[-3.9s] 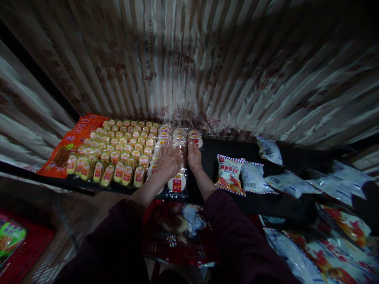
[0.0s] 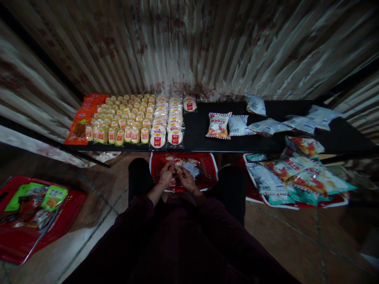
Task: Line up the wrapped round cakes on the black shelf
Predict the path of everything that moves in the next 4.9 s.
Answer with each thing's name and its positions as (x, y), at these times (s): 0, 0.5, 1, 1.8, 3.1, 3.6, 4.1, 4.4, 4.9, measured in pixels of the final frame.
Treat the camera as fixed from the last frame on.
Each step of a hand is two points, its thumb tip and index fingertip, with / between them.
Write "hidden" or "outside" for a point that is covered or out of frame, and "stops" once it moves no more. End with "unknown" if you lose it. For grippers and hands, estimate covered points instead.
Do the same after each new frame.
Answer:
wrapped round white cake with red label: (175, 169) (177, 168) (179, 166) (180, 167) (180, 168) (179, 164) (179, 157) (177, 149) (175, 142)
left hand: (173, 167)/(174, 163) (173, 170)/(174, 163) (176, 171)/(175, 168) (179, 172)/(176, 172) (176, 169)/(176, 167) (174, 167)/(175, 165) (171, 160)/(172, 156) (170, 152)/(170, 148) (169, 150)/(168, 142)
right hand: (176, 172)/(177, 168) (182, 167)/(181, 171) (185, 167)/(182, 168) (185, 167)/(186, 167) (185, 169)/(185, 166) (185, 170)/(185, 165) (185, 161)/(183, 157) (183, 152)/(181, 149) (181, 144)/(181, 141)

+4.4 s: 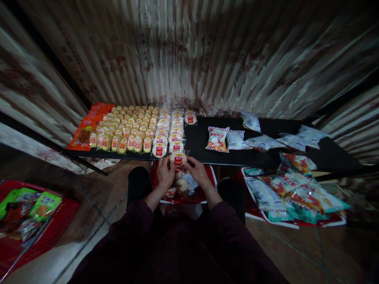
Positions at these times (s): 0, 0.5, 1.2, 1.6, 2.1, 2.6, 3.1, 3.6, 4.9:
wrapped round white cake with red label: (178, 159) (177, 152) stops
left hand: (171, 162)/(171, 158) (170, 160)/(170, 152) (171, 162)/(174, 154) (172, 160)/(174, 151) (173, 162)/(176, 152) (174, 164)/(177, 153) (174, 166)/(177, 154) (174, 166)/(177, 155) (171, 166)/(170, 154)
right hand: (183, 163)/(182, 160) (182, 155)/(181, 152) (182, 153)/(182, 149) (182, 151)/(183, 147) (181, 151)/(182, 146) (181, 151)/(184, 142) (181, 153)/(186, 143) (180, 155)/(182, 145) (178, 157)/(179, 148)

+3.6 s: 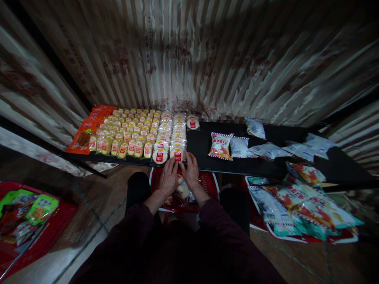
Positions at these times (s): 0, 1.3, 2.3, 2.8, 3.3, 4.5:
left hand: (175, 173)/(179, 162) (172, 173)/(171, 161) (171, 169)/(171, 157) (172, 169)/(173, 158) (172, 170)/(173, 158) (174, 199)/(182, 189)
right hand: (182, 162)/(184, 151) (180, 163)/(181, 154) (178, 161)/(180, 152) (179, 160)/(180, 151) (179, 164)/(179, 153) (186, 191)/(186, 181)

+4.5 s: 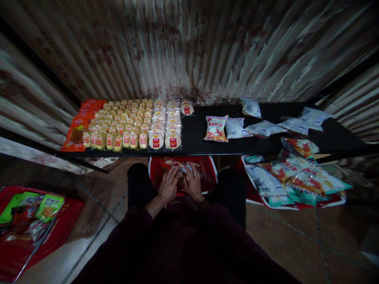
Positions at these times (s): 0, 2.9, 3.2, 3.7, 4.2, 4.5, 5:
left hand: (174, 185)/(181, 175) (179, 181)/(183, 175) (180, 183)/(184, 176) (178, 175)/(179, 169) (180, 171)/(179, 169) (178, 168)/(178, 165) (180, 169)/(180, 162)
right hand: (185, 176)/(184, 167) (186, 171)/(185, 169) (186, 173)/(186, 171) (188, 172)/(189, 169) (188, 171)/(189, 169) (189, 171)/(190, 168) (192, 172)/(192, 168)

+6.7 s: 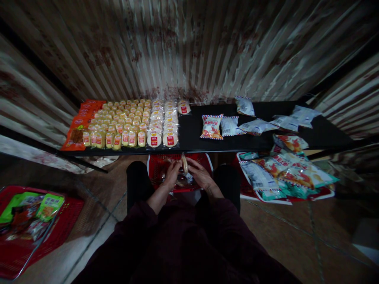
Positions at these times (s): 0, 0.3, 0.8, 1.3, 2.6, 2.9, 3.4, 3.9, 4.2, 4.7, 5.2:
wrapped round white cake with red label: (184, 164) (181, 164) (181, 165) (183, 164) (187, 163) (188, 162) (191, 162) (191, 159) (195, 153) (194, 140) (193, 131)
left hand: (181, 160)/(183, 162) (182, 164)/(182, 162) (177, 166)/(178, 162) (179, 164)/(179, 161) (183, 164)/(186, 160) (183, 165)/(188, 161) (185, 170)/(189, 164) (184, 166)/(186, 158) (186, 159)/(189, 154) (186, 148)/(189, 140) (187, 140)/(189, 131)
right hand: (188, 167)/(186, 159) (185, 169)/(184, 159) (186, 168)/(186, 158) (189, 165)/(189, 156) (190, 161)/(186, 159) (189, 164)/(187, 159) (197, 160)/(193, 158) (199, 156)/(195, 154) (202, 152)/(198, 150) (201, 139)/(198, 138) (199, 130)/(198, 128)

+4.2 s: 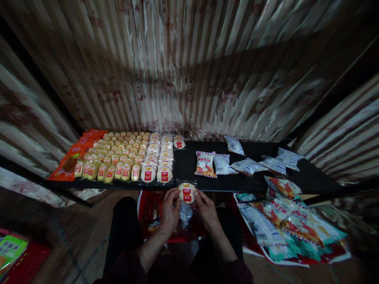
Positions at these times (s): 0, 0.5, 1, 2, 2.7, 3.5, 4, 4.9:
wrapped round white cake with red label: (187, 192) (187, 177) (186, 167) (186, 160) (184, 155) (183, 151) (181, 148) (180, 147)
left hand: (178, 199)/(182, 194) (178, 186)/(182, 177) (180, 177)/(182, 167) (182, 171)/(181, 160) (184, 165)/(181, 155) (184, 162)/(182, 152) (183, 160)/(183, 151) (184, 159)/(182, 151)
right hand: (195, 192)/(191, 189) (193, 178)/(190, 175) (192, 167)/(191, 164) (191, 162)/(191, 158) (188, 158)/(188, 153) (188, 154)/(188, 149) (186, 151)/(186, 147) (186, 151)/(186, 147)

